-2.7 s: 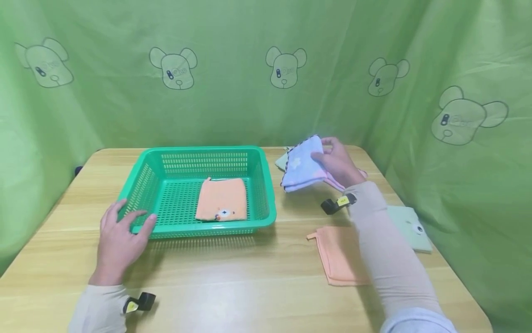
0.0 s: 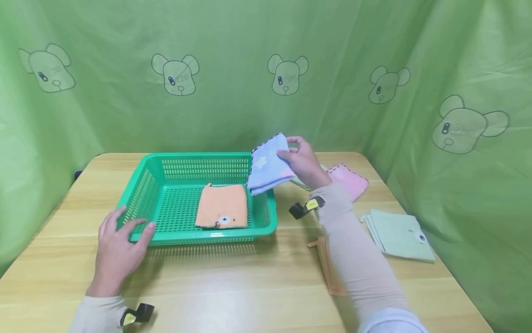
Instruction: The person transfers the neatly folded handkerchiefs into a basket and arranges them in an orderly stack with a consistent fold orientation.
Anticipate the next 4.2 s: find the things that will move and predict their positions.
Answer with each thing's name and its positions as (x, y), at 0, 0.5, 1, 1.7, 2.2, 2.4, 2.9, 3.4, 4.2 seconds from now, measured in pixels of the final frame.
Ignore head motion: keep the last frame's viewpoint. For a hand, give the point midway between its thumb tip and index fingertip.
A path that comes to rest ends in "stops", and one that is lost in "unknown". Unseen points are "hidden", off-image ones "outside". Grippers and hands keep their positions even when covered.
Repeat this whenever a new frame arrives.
blue floral handkerchief: (269, 165) (263, 166) (258, 169) (250, 172) (244, 175) (242, 175) (237, 176) (232, 178) (222, 181)
right hand: (294, 146) (287, 147) (282, 151) (274, 153) (268, 155) (266, 156) (262, 156) (256, 159) (247, 162)

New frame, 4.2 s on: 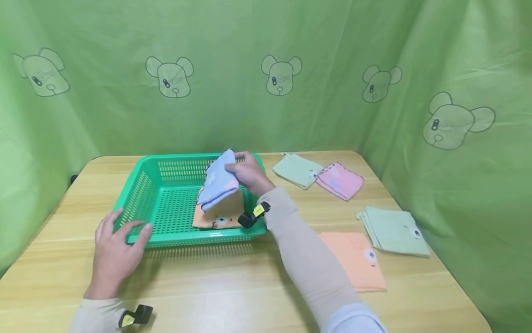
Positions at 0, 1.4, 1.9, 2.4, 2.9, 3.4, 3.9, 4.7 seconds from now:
blue floral handkerchief: (219, 181) (214, 200) (217, 202) stops
right hand: (243, 162) (241, 184) (250, 187) (250, 187) (246, 187) (247, 185) (245, 173) (266, 154)

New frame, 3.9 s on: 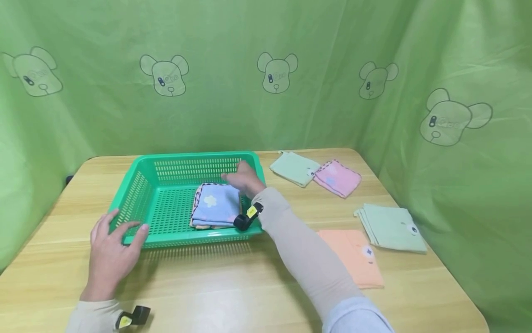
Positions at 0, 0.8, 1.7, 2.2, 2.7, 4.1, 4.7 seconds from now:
right hand: (242, 172) (262, 152) (305, 151) (322, 153) (334, 156) (362, 174) (360, 188)

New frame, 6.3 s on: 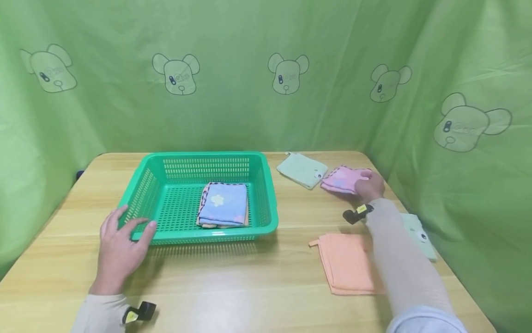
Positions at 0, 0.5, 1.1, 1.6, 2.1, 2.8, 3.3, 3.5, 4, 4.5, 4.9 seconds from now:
pink floral handkerchief: (344, 180) (346, 179) (346, 177) (344, 174) (340, 170) (331, 167) (326, 164) (323, 162) (318, 159) (312, 157) (307, 155)
right hand: (372, 182) (371, 177) (371, 171) (368, 167) (365, 163) (356, 158) (350, 155) (348, 154) (343, 151) (339, 148) (333, 145)

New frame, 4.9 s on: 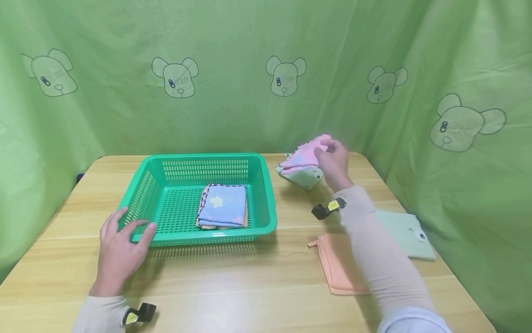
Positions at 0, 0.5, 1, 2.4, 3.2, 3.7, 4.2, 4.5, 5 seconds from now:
pink floral handkerchief: (305, 155) (299, 153) (295, 152) (275, 153) (261, 154) (252, 155) (247, 156) (243, 159) (236, 163)
right hand: (331, 146) (325, 143) (319, 142) (299, 143) (285, 143) (277, 143) (271, 144) (267, 147) (260, 150)

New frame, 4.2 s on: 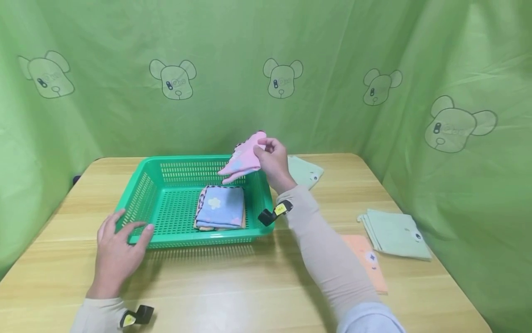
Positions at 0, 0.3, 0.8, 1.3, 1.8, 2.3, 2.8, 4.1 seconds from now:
pink floral handkerchief: (244, 157) (240, 160) (233, 164) (224, 170) (221, 170) (217, 176) (210, 185) (216, 199)
right hand: (269, 145) (264, 148) (258, 151) (248, 157) (248, 157) (242, 164) (238, 173) (247, 192)

